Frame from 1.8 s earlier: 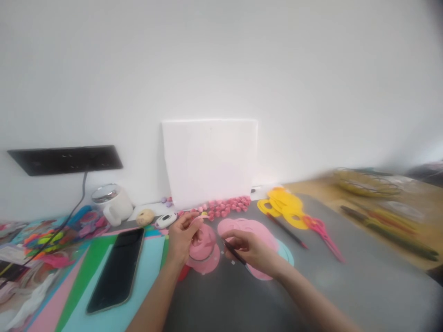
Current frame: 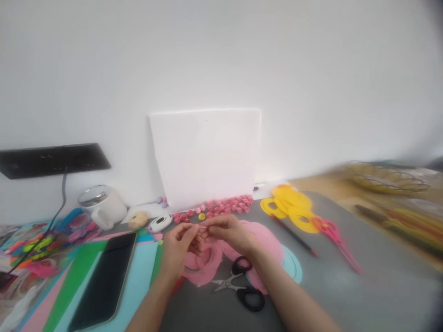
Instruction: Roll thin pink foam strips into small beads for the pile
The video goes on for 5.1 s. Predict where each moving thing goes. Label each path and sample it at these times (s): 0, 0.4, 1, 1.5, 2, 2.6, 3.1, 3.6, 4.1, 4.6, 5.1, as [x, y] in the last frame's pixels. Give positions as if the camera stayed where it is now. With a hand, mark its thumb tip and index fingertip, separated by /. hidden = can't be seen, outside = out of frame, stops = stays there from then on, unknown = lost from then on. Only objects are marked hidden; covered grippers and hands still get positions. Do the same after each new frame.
pink spiral foam strip: [203, 251] [204, 253] [206, 252] [205, 253] [205, 251] [201, 247] [183, 242] [195, 240] [196, 241] [195, 245] [196, 245]
left hand: [200, 226]/[200, 232] [201, 227]/[201, 233] [201, 227]/[202, 233] [201, 227]/[201, 232] [202, 229]/[203, 233] [191, 224]/[194, 228] [182, 217]/[183, 222] [199, 225]/[200, 239] [201, 226]/[202, 232] [200, 228]/[204, 228] [203, 228]/[204, 237]
right hand: [208, 231]/[200, 230] [206, 234]/[201, 231] [206, 227]/[204, 233] [206, 226]/[204, 233] [207, 225]/[207, 233] [212, 221]/[209, 219] [204, 227]/[202, 229] [211, 221]/[204, 221] [210, 222]/[205, 224] [208, 228]/[209, 229] [207, 229]/[214, 227]

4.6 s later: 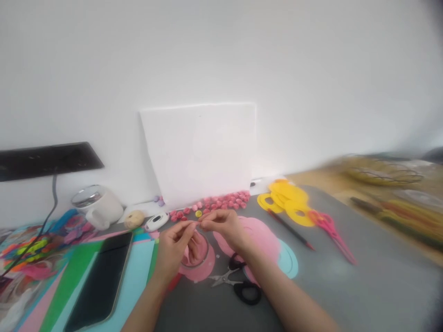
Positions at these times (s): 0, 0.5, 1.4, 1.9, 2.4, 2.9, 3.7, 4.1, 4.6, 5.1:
pink spiral foam strip: [190, 243] [190, 243] [191, 244] [193, 241] [194, 240] [195, 233] [196, 236] [197, 243] [196, 246] [193, 243]
left hand: [195, 225]/[199, 225] [198, 226]/[199, 234] [199, 226]/[203, 233] [132, 251]/[124, 231] [145, 233]/[137, 220] [205, 222]/[207, 226] [196, 222]/[203, 229] [197, 224]/[204, 224] [199, 225]/[208, 226] [206, 237]/[211, 237]
right hand: [202, 225]/[203, 226] [202, 226]/[208, 224] [201, 228]/[211, 224] [202, 225]/[210, 225] [205, 222]/[210, 222] [207, 217]/[210, 217] [207, 220]/[208, 214] [204, 225]/[210, 220] [205, 229]/[211, 224] [203, 241]/[209, 226]

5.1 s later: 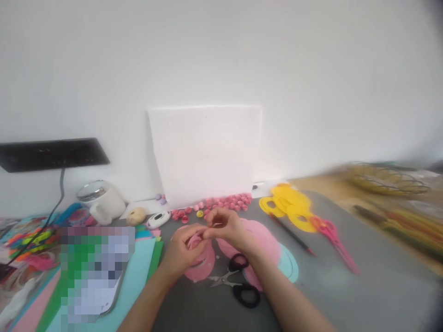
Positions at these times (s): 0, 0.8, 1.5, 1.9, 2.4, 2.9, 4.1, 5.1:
left hand: [208, 237]/[213, 236] [197, 228]/[204, 225] [200, 226]/[203, 228] [197, 224]/[200, 223] [194, 226]/[195, 214] [197, 221]/[200, 220] [196, 220]/[202, 225] [198, 221]/[203, 217]
right hand: [205, 240]/[212, 225] [202, 224]/[198, 219] [204, 223]/[201, 227] [213, 214]/[216, 217] [216, 209]/[217, 210] [212, 212]/[213, 212] [213, 211]/[213, 209] [209, 216]/[212, 218]

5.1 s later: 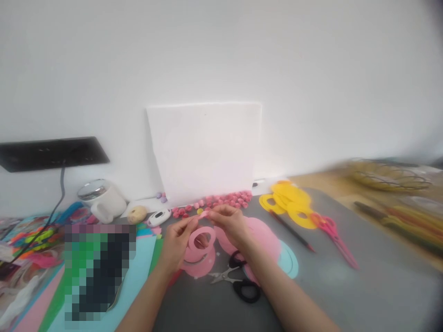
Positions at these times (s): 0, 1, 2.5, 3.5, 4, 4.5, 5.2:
left hand: [198, 219]/[203, 215] [198, 220]/[204, 220] [199, 222]/[204, 220] [198, 222]/[200, 221] stops

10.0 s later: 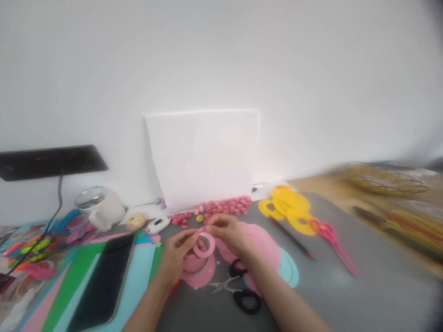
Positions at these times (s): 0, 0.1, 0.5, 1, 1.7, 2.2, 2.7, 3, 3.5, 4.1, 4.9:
left hand: [199, 236]/[202, 232] [200, 236]/[204, 232] [199, 236]/[203, 237] [200, 235]/[203, 242] [201, 236]/[205, 233] [199, 234]/[202, 231] [199, 235]/[201, 232] [196, 233]/[199, 231] stops
right hand: [207, 229]/[210, 229] [207, 228]/[210, 227] [207, 227]/[210, 226] [206, 226]/[206, 224] [202, 231]/[208, 229] [199, 227]/[204, 228] [200, 225]/[200, 225] [197, 227]/[198, 227] [195, 232]/[197, 232] [198, 230]/[198, 230] [202, 230]/[201, 227]

